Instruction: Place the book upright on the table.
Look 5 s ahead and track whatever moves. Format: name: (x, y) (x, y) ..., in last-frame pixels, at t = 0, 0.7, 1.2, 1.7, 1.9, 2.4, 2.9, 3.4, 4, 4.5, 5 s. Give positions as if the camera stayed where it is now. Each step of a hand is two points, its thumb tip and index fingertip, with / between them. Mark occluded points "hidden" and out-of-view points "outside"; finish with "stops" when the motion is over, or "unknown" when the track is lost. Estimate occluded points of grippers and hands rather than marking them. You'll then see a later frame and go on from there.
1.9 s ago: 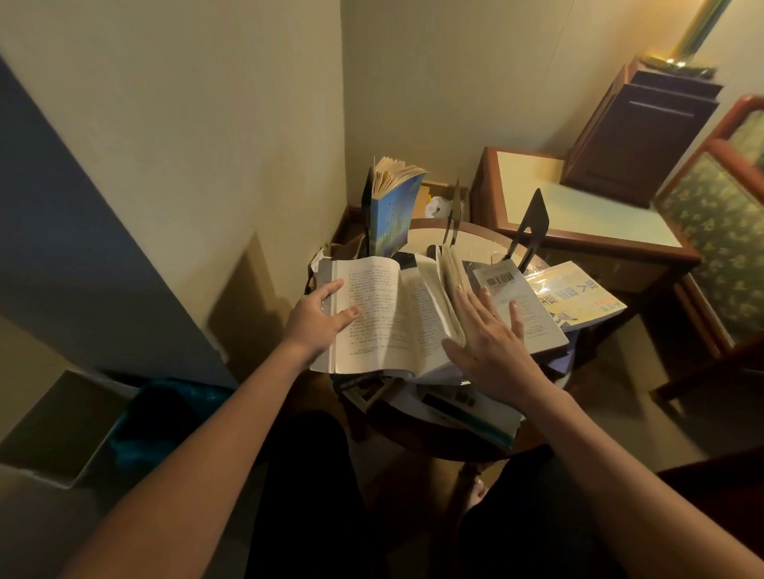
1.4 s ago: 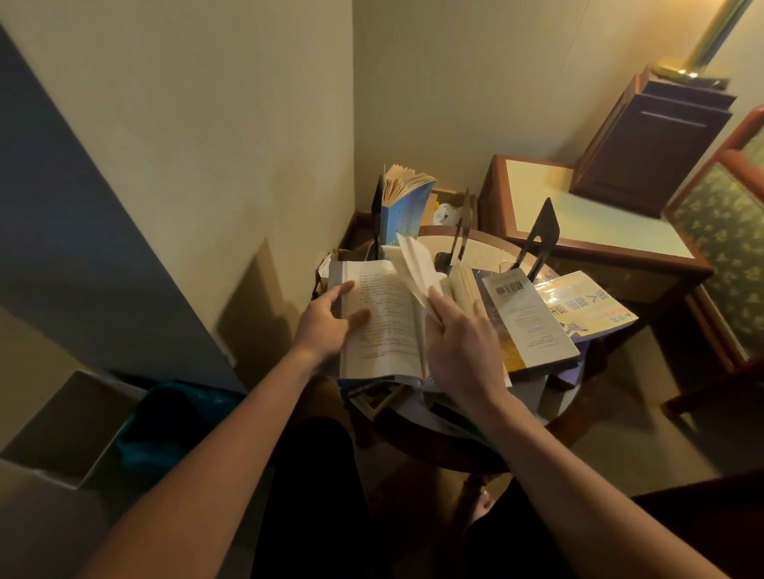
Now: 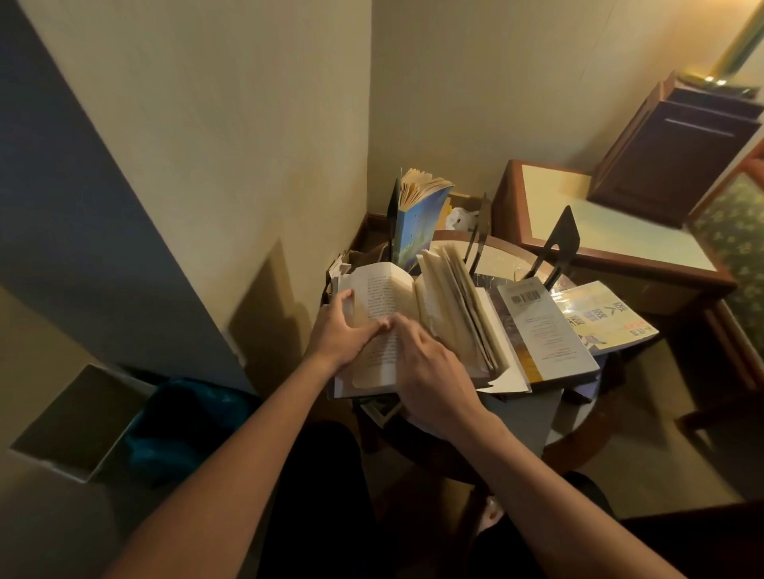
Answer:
left hand: (393, 316)/(350, 289) (391, 327)/(392, 291) (384, 313)/(390, 284) (387, 336)/(389, 302) (392, 305)/(394, 277) (390, 345)/(391, 310) (393, 384)/(390, 338) (422, 310)/(393, 283) (421, 314)/(394, 284) (421, 315)/(395, 284) (419, 305)/(414, 294)
right hand: (397, 349)/(393, 308) (428, 336)/(433, 300) (428, 337)/(435, 302) (429, 337)/(436, 303) (429, 337)/(436, 302) (430, 338)/(438, 303) (430, 337)/(437, 303) (435, 332)/(442, 299) (448, 349)/(464, 317) (457, 312)/(475, 289) (465, 323)/(483, 282)

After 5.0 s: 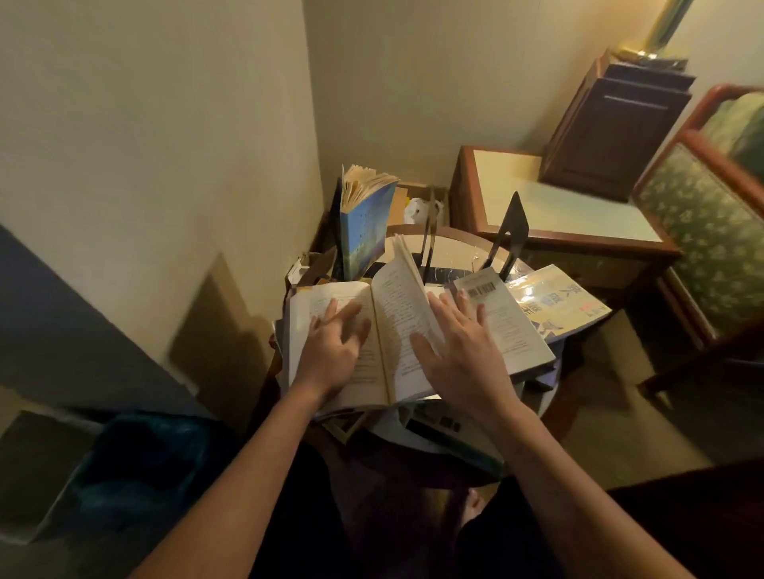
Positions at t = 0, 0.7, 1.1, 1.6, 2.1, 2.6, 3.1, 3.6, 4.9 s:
left hand: (368, 314)/(363, 301) (334, 330)/(293, 297) (341, 328)/(341, 294) (336, 372)/(334, 341) (336, 318)/(338, 284) (334, 323)/(339, 291) (337, 366)/(336, 330) (342, 393)/(341, 315) (338, 364)/(334, 334)
right hand: (414, 330)/(431, 284) (350, 353)/(351, 312) (353, 358)/(352, 316) (354, 357)/(354, 318) (354, 357)/(355, 318) (353, 357)/(354, 318) (353, 358)/(355, 317) (354, 358)/(355, 317) (373, 342)/(417, 281)

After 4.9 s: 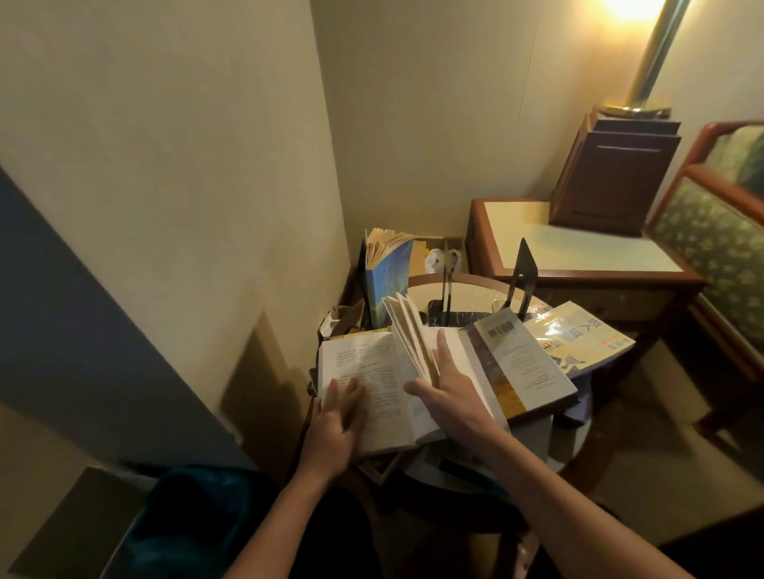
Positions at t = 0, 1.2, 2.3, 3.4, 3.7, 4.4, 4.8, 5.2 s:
dark gray paperback book: (406, 386) (396, 388) (395, 388) (393, 388) (392, 391) (378, 402) (381, 384) (423, 380)
left hand: (371, 404)/(366, 377) (355, 367)/(357, 342) (366, 391)/(363, 360) (365, 406)/(335, 375) (354, 420)/(326, 378) (332, 423)/(328, 380) (355, 384)/(328, 324) (414, 385)/(430, 370)
right hand: (401, 382)/(437, 324) (378, 416)/(369, 378) (379, 415)/(368, 376) (426, 406)/(442, 371) (432, 419)/(454, 381) (429, 429)/(438, 388) (402, 374)/(409, 325) (428, 371)/(435, 317)

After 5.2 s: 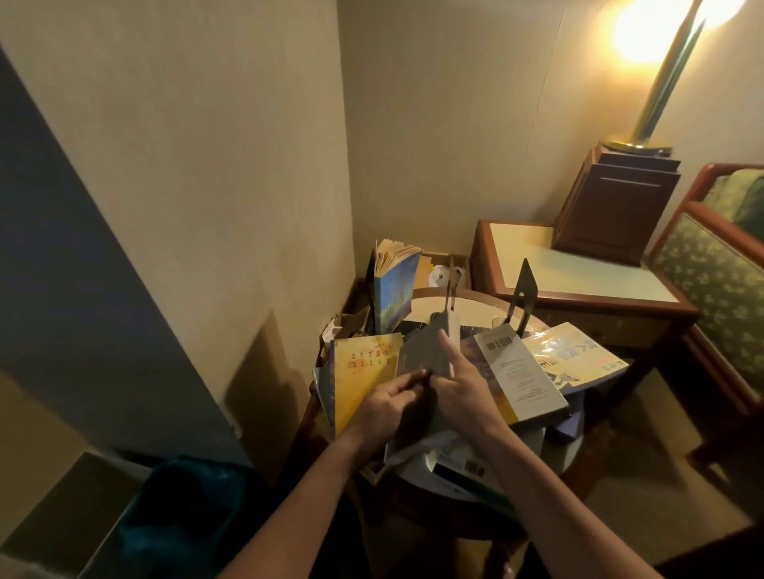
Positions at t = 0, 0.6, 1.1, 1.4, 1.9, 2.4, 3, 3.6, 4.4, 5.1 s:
dark gray paperback book: (424, 382) (479, 371) (486, 356) (474, 338) (471, 330) (504, 295) (506, 254) (452, 255) (442, 272) (453, 268)
left hand: (415, 387)/(431, 373) (446, 323)/(428, 284) (450, 315)/(441, 276) (437, 295)/(417, 258) (432, 301)/(409, 266) (424, 271)/(429, 254) (440, 267)/(454, 263) (411, 236)/(416, 228) (399, 280)/(405, 249) (417, 292)/(409, 250)
right hand: (429, 373)/(438, 324) (482, 313)/(478, 289) (488, 311)/(478, 285) (477, 309)/(483, 284) (473, 315)/(472, 291) (475, 287)/(464, 263) (471, 284)/(476, 254) (480, 349)/(477, 334) (477, 351)/(477, 332) (473, 361)/(479, 339)

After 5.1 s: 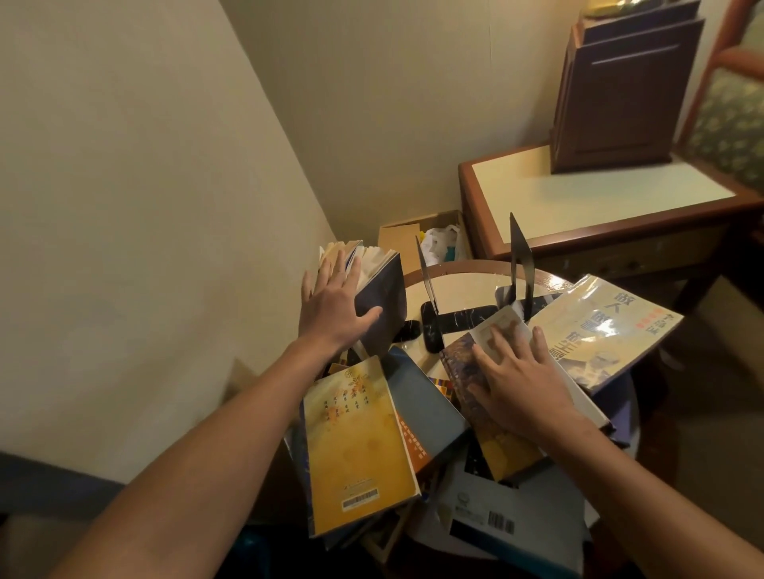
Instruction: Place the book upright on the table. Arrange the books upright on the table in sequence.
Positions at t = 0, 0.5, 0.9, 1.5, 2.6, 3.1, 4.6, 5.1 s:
dark gray paperback book: (380, 298) (327, 369) (327, 369) (327, 369) (327, 369) (327, 369) (400, 298) (358, 296)
yellow paperback book: (356, 444) (356, 444) (356, 444) (377, 431) (382, 410) (348, 418) (450, 376) (388, 299)
left hand: (380, 304)/(356, 254) (411, 378)/(376, 328) (401, 451)/(343, 407) (392, 458)/(346, 411) (323, 402)/(301, 341) (283, 408)/(287, 371) (395, 336)/(411, 292) (345, 324)/(338, 275)
right hand: (468, 379)/(474, 341) (508, 406)/(516, 357) (513, 418)/(528, 368) (395, 484)/(389, 438) (403, 415)/(384, 333) (333, 373)/(343, 309) (482, 337)/(473, 290) (405, 258)/(395, 224)

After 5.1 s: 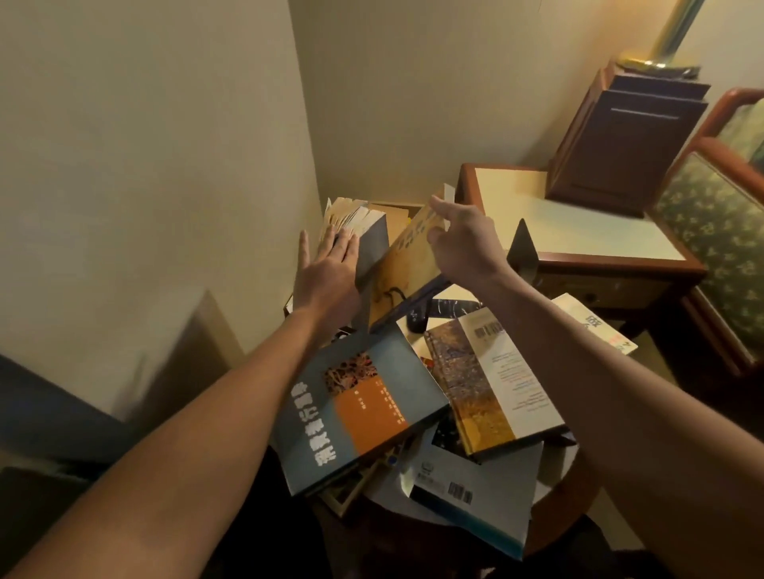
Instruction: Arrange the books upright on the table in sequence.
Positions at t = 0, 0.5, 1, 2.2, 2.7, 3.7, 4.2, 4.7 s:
dark gray paperback book: (368, 257) (351, 261) (345, 266) (376, 260) (392, 275) stops
yellow paperback book: (408, 265) (375, 262) (357, 264) (413, 271) stops
glossy cream book with Chinese title: (591, 328) (591, 328) (591, 328) (591, 328) (591, 328) (591, 328) (569, 342) (569, 340)
left hand: (348, 281)/(352, 231) (335, 271)/(338, 227) (333, 278)/(336, 231) (371, 301)/(370, 251) (363, 348)/(353, 294) (418, 405)/(388, 350) (429, 396)/(413, 344) (431, 396)/(415, 346)
right hand: (438, 229)/(434, 194) (370, 229)/(356, 214) (340, 237)/(347, 212) (401, 285)/(400, 241) (423, 325)/(429, 273) (544, 373)/(552, 349) (574, 362)/(596, 344) (582, 353)/(607, 326)

